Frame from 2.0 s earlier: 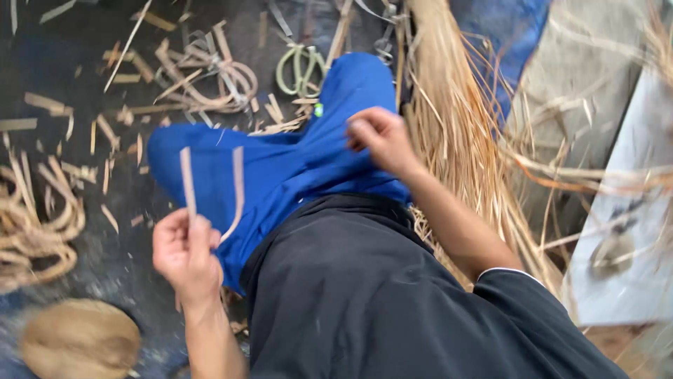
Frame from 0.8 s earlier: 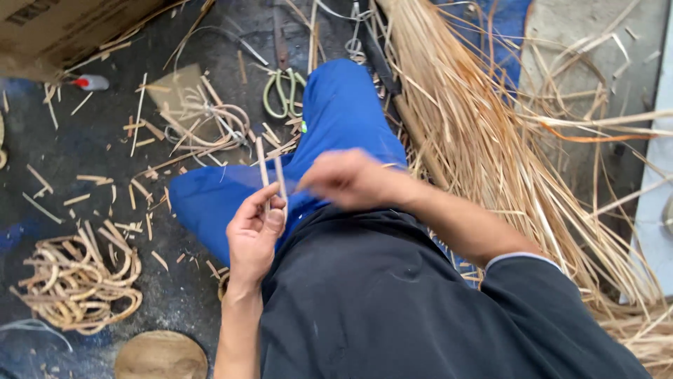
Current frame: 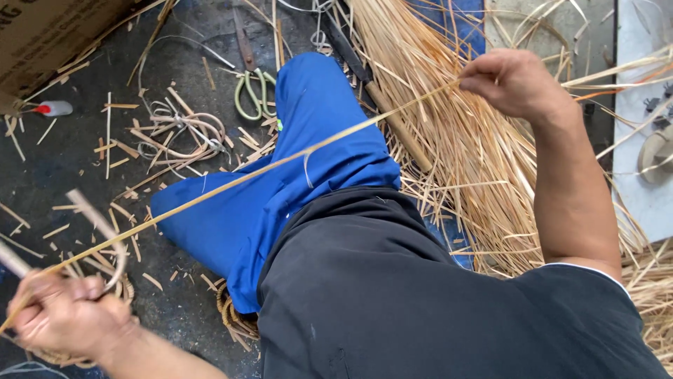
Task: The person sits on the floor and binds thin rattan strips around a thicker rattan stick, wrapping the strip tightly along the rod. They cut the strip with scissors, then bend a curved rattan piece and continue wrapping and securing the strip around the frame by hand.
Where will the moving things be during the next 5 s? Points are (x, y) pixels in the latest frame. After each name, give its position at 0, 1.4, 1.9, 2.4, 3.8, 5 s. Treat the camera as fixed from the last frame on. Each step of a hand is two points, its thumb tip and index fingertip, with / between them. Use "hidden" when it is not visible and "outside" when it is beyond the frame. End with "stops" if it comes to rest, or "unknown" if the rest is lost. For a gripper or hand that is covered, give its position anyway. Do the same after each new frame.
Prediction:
U-shaped rattan stick: (103, 286) (279, 75) (270, 99) (258, 97) (230, 191) (172, 198)
thin flat rattan strip: (258, 173) hidden hidden hidden hidden (372, 141)
left hand: (28, 274)/(53, 287) (279, 82)/(280, 87) (284, 113)/(286, 104) (270, 104)/(261, 99) (193, 166)/(194, 158) (184, 194)/(164, 188)
right hand: (461, 89)/(461, 80) outside unknown

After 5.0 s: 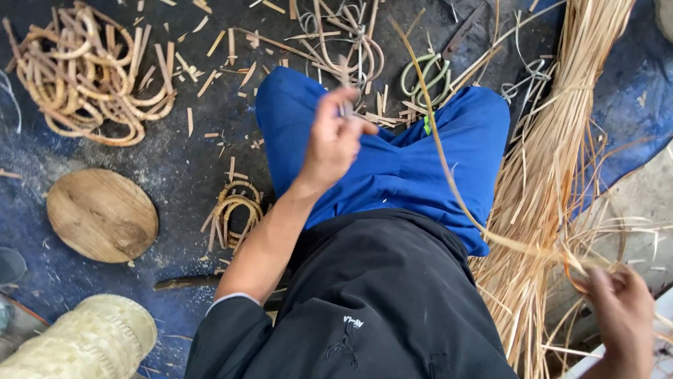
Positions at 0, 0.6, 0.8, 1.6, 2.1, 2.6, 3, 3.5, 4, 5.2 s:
U-shaped rattan stick: (345, 105) (253, 156) (272, 138) (402, 166) (424, 141) (424, 130) (433, 122) (445, 59) (420, 128) (428, 141)
thin flat rattan strip: (463, 205) (407, 135) (406, 122) (482, 143) (513, 162) (508, 159) (514, 154) (435, 120) (385, 202) (440, 135)
tied bundle of bent rattan pieces: (342, 40) (342, 40) (342, 40) (342, 40) (348, 46) (349, 60) (406, 97) (417, 113) (423, 114) (441, 125)
left hand: (357, 113)/(348, 92) (229, 105)/(237, 102) (263, 113)/(265, 97) (412, 168)/(408, 157) (354, 84)/(352, 75) (355, 99)/(348, 86) (381, 131)/(378, 119) (402, 153)/(391, 145) (419, 165)/(410, 152) (414, 172)/(410, 160)
right hand: (606, 274)/(607, 273) (392, 97)/(404, 83) (394, 98)/(401, 95) (461, 164)/(457, 164) (482, 181)/(480, 174) (482, 173)/(481, 165) (479, 170)/(479, 160) (437, 148)/(438, 135) (411, 175)/(412, 160) (432, 158)/(430, 153)

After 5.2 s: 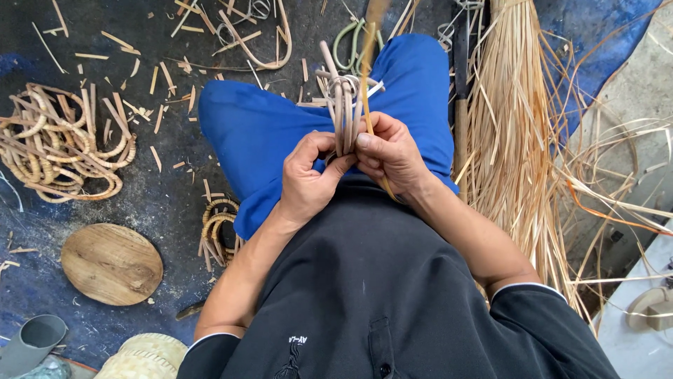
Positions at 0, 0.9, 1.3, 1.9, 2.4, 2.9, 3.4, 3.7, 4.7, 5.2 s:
thin flat rattan strip: (367, 111) (349, 103) (332, 82) (376, 36) (341, 72) (338, 96) (341, 95) (327, 96) (304, 108) (368, 38)
tied bundle of bent rattan pieces: (344, 107) (334, 112) (316, 93) (351, 39) (319, 76) (319, 102) (314, 102) (312, 112) (297, 102) (332, 85)
U-shaped rattan stick: (271, 65) (271, 65) (271, 65) (276, 67) (301, 93) (292, 127) (284, 133) (281, 131) (278, 121) (312, 77)
left hand: (352, 155)/(342, 146) (355, 161)/(344, 152) (340, 136)/(328, 125) (290, 72)/(287, 68) (329, 112)/(326, 94) (323, 138)/(318, 120) (309, 136)/(305, 120) (296, 128)/(305, 119) (300, 123)/(298, 108) (331, 93)/(327, 81)
right hand: (365, 137)/(363, 132) (351, 146)/(347, 136) (339, 115)/(338, 110) (366, 65)/(371, 60) (343, 102)/(337, 96) (336, 131)/(334, 125) (339, 124)/(326, 116) (332, 130)/(321, 122) (317, 134)/(309, 106) (370, 76)/(368, 71)

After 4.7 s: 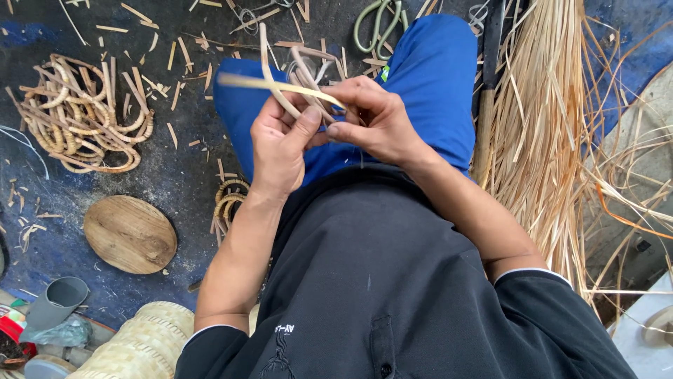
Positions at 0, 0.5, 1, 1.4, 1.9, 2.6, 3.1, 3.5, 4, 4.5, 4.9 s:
thin flat rattan strip: (321, 97) (394, 21) (505, 32) (447, 63) (417, 53) (397, 132) (481, 108) (472, 187) (576, 110) (466, 152) (452, 174)
tied bundle of bent rattan pieces: (313, 89) (355, 69) (326, 24) (351, 30) stops
U-shaped rattan stick: (292, 109) (332, 61) (476, 28) (432, 84) (357, 125) (354, 140) (373, 141) (337, 186) (340, 188) (385, 180) (394, 186)
left hand: (316, 113)/(314, 96) (351, 80)/(347, 66) (344, 91)/(355, 61) (342, 102)/(345, 88) (338, 101)/(341, 82) (382, 137)/(382, 126) (396, 166)/(398, 157) (363, 134)/(364, 129) (362, 177)/(376, 160) (393, 183)/(395, 174) (399, 201)/(404, 191)
right hand: (332, 125)/(325, 95) (394, 63)/(392, 57) (480, 44)/(471, 43) (435, 82)/(428, 79) (429, 78)/(418, 81) (415, 179)/(408, 162) (442, 139)/(446, 134) (420, 173)/(422, 162) (543, 139)/(534, 105) (483, 156)/(481, 145) (462, 178)/(457, 171)

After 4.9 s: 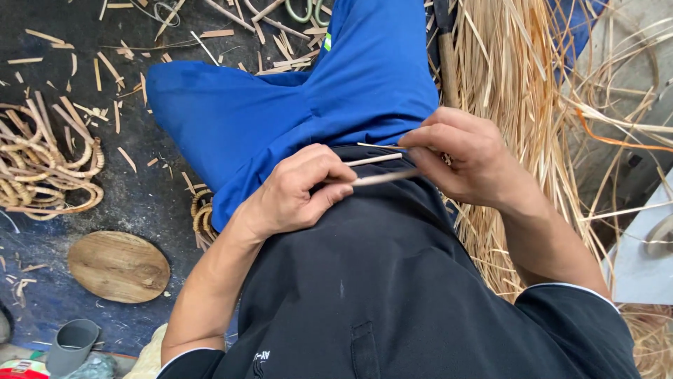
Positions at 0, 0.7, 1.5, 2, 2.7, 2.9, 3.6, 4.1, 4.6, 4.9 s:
thin flat rattan strip: (400, 147) (375, 180) (371, 144) (357, 147) (351, 156) (350, 154) (358, 135) (376, 104) (383, 162) (421, 94)
U-shaped rattan stick: (336, 177) (339, 171) (308, 143) (329, 150) (325, 141) (315, 134) (334, 143) (328, 144) (320, 139) (327, 140)
left hand: (348, 189)/(349, 179) (352, 188)/(351, 173) (341, 160)/(340, 151) (339, 154)/(332, 148) (338, 136)/(330, 135) (327, 134)/(318, 128) (347, 150)/(341, 146) (333, 140)/(330, 137) (326, 132)/(322, 136) (332, 136)/(333, 135)
right hand: (412, 149)/(404, 143) (398, 178)/(384, 172) (390, 148)/(384, 143) (373, 153)/(363, 146) (359, 171)/(360, 170) (370, 166)/(360, 154) (346, 126)/(348, 121) (361, 92)/(361, 97) (376, 136)/(364, 122) (344, 167)/(333, 156)

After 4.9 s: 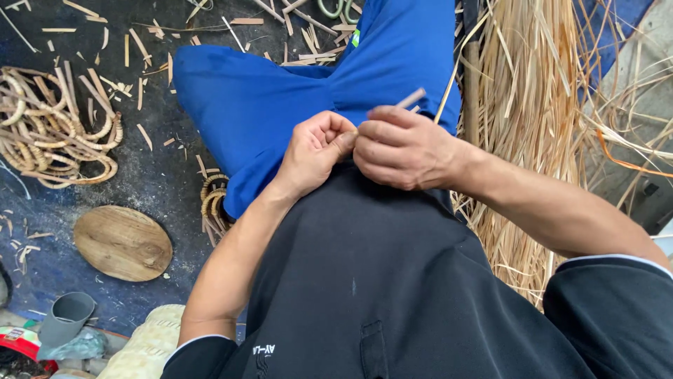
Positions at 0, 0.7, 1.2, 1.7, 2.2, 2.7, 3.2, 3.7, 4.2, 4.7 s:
thin flat rattan strip: (447, 95) (387, 116) (396, 112) (428, 89) (484, 111) (418, 133) (438, 88) (482, 111) (415, 111) (415, 121)
U-shaped rattan stick: (347, 137) (349, 131) (349, 134) (343, 138) (353, 137) (357, 141) (354, 140) (354, 137) (360, 144) (355, 134)
left hand: (353, 133)/(354, 132) (350, 135)/(348, 129) (357, 141)/(354, 136) (348, 136)/(353, 131) (359, 137)/(362, 136) (365, 147)/(358, 141) (360, 141)/(363, 135) (362, 136)/(362, 136) (367, 146)/(367, 137) (360, 134)/(360, 131)
right hand: (364, 163)/(354, 150) (353, 110)/(357, 104) (350, 109)/(363, 117) (424, 73)/(420, 78) (370, 163)/(358, 151) (360, 118)/(371, 124) (423, 88)/(424, 85) (381, 162)/(369, 150) (363, 119)/(374, 119) (500, 41)/(514, 21)

